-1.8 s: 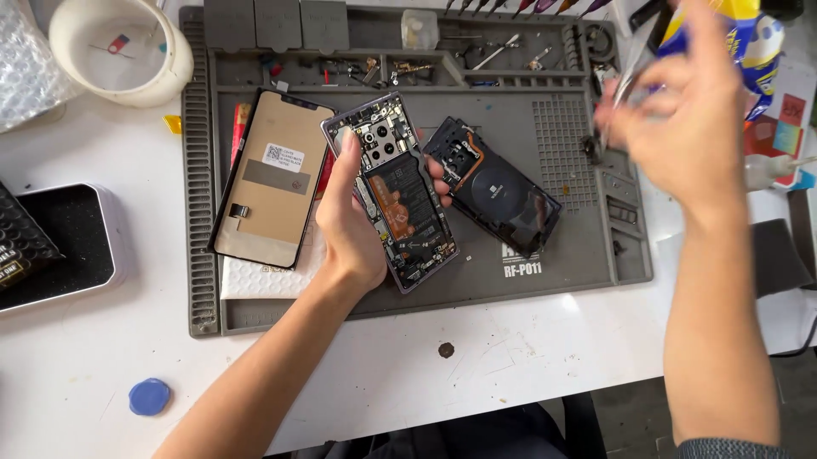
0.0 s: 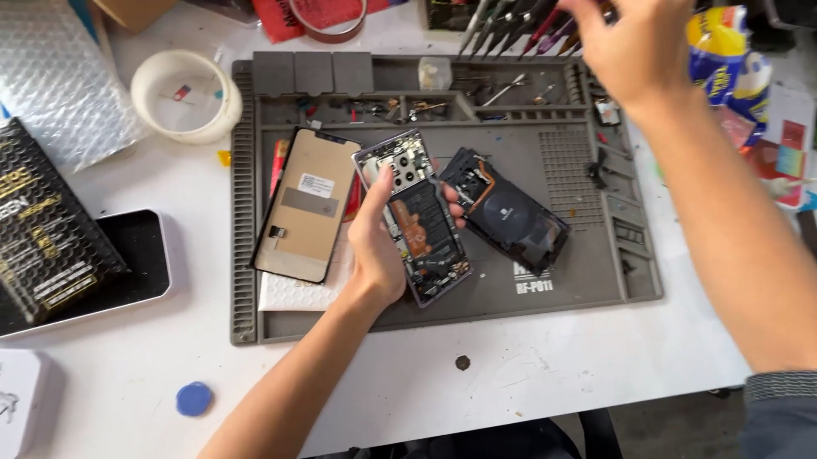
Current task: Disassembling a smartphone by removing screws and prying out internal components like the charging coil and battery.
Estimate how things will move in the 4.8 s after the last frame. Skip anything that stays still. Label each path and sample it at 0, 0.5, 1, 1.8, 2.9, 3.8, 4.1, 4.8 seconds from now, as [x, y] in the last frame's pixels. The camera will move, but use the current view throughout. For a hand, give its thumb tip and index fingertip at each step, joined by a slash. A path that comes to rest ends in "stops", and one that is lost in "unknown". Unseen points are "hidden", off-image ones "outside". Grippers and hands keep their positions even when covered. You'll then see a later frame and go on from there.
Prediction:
opened smartphone body: [414, 217] [417, 214] [415, 211] [400, 242] [387, 290] [405, 295] [414, 294] [429, 288]
red screwdriver: [543, 31] hidden hidden [584, 293] [547, 312] [522, 367] [515, 381] [614, 320]
left hand: [389, 170]/[444, 170] [389, 168]/[445, 167] [376, 164]/[442, 163] [349, 251]/[368, 197] [352, 301]/[349, 233] [378, 300]/[369, 242] [385, 298]/[378, 246] [399, 297]/[391, 238]

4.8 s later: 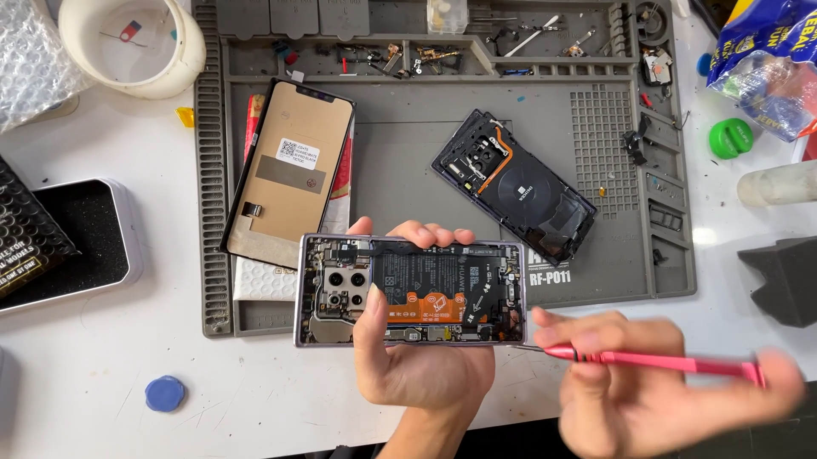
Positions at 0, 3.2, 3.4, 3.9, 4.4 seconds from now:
opened smartphone body: [411, 292] [431, 180] [428, 190] [421, 197] [427, 198]
red screwdriver: [645, 362] hidden [781, 371] outside outside
left hand: [373, 304]/[367, 228] [369, 107]/[480, 144] [363, 105]/[477, 144] [360, 112]/[471, 151] [361, 113]/[472, 144]
right hand: [585, 342]/[744, 347] outside [695, 133]/[629, 186] outside outside

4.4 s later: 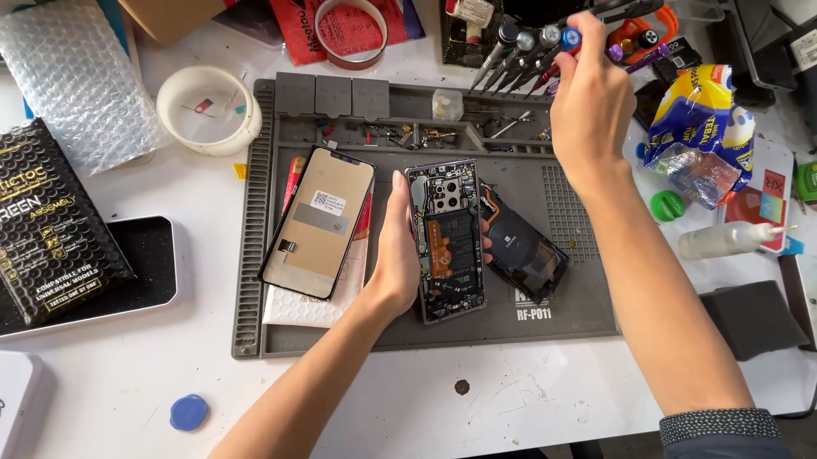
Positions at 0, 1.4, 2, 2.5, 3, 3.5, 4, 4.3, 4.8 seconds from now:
opened smartphone body: [446, 241] [458, 243] [458, 243] [455, 242] [454, 246] [452, 244] [452, 247] [455, 249] [461, 250]
red screwdriver: [551, 70] [573, 82] stops
left hand: [398, 173]/[482, 200] [423, 166]/[495, 206] [424, 163]/[491, 197] [417, 167]/[489, 205] [413, 173]/[488, 211] [415, 172]/[490, 204] [410, 170]/[489, 218] [417, 169]/[493, 226] [421, 166]/[499, 225]
right hand: [564, 52]/[576, 16] [527, 178]/[527, 177] [492, 194]/[488, 183] [489, 208]/[486, 188] [501, 207]/[500, 205] [484, 184]/[482, 188] [476, 179]/[473, 188] [487, 182]/[483, 187] [495, 188]/[496, 191]

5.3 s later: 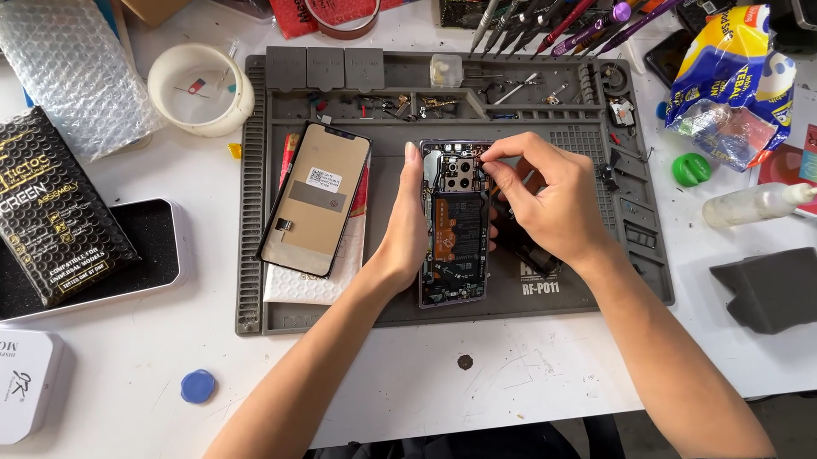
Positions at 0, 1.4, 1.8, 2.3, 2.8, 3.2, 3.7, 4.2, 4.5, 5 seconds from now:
left hand: [410, 141]/[495, 196] [387, 141]/[486, 178] stops
right hand: [491, 159]/[489, 163] [501, 182]/[482, 158] [525, 181]/[509, 178] [453, 314]/[422, 286] [506, 209]/[508, 213] [560, 172]/[560, 179] [557, 181]/[550, 178] [554, 191]/[544, 190] [550, 205]/[535, 199] [548, 208]/[534, 197]

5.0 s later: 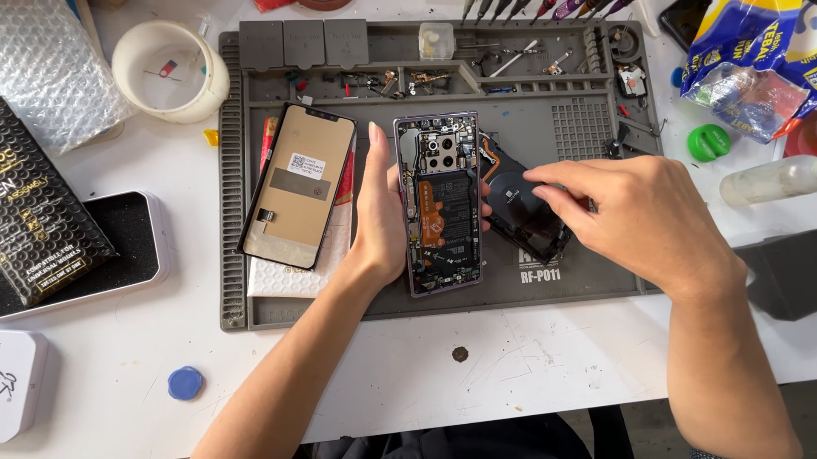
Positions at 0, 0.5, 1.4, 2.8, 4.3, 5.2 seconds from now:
right hand: [549, 191]/[534, 179] [537, 193]/[530, 184] [491, 241]/[454, 225] [519, 236]/[451, 214] [432, 252]/[431, 253] [431, 246]/[431, 250]

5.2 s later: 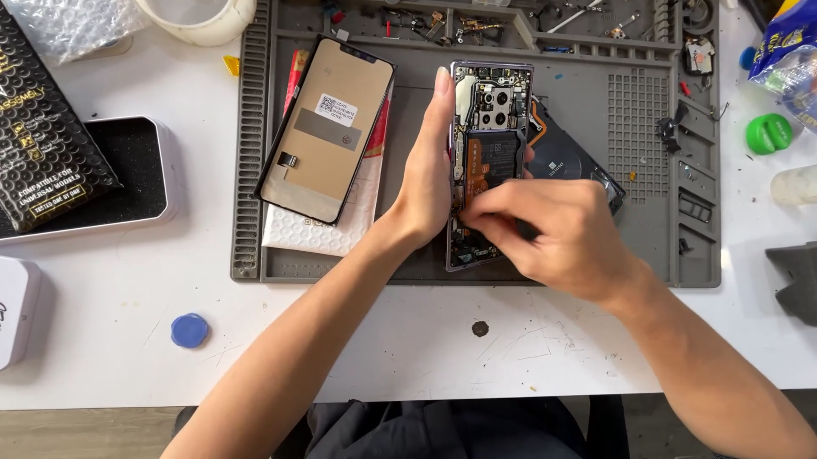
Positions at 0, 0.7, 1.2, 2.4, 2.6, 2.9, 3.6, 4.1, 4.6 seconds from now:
opened smartphone body: [488, 163] [484, 160] [487, 160] [488, 144] [482, 146] [450, 129] [438, 137] [430, 139] [430, 139]
left hand: [438, 71]/[531, 128] [436, 79]/[430, 58] [424, 55]/[509, 140] [400, 29]/[518, 109] [374, 45]/[520, 84] [361, 70]/[487, 57] [353, 126]/[446, 69] [343, 133]/[438, 73] [343, 127]/[444, 75]
right hand: [471, 214]/[471, 217] [496, 192]/[460, 225] [466, 183]/[470, 220] [442, 193]/[444, 211] [475, 181]/[472, 181] [469, 209]/[468, 207] [484, 219]/[477, 214] [471, 228]/[474, 219] [479, 224]/[478, 217]

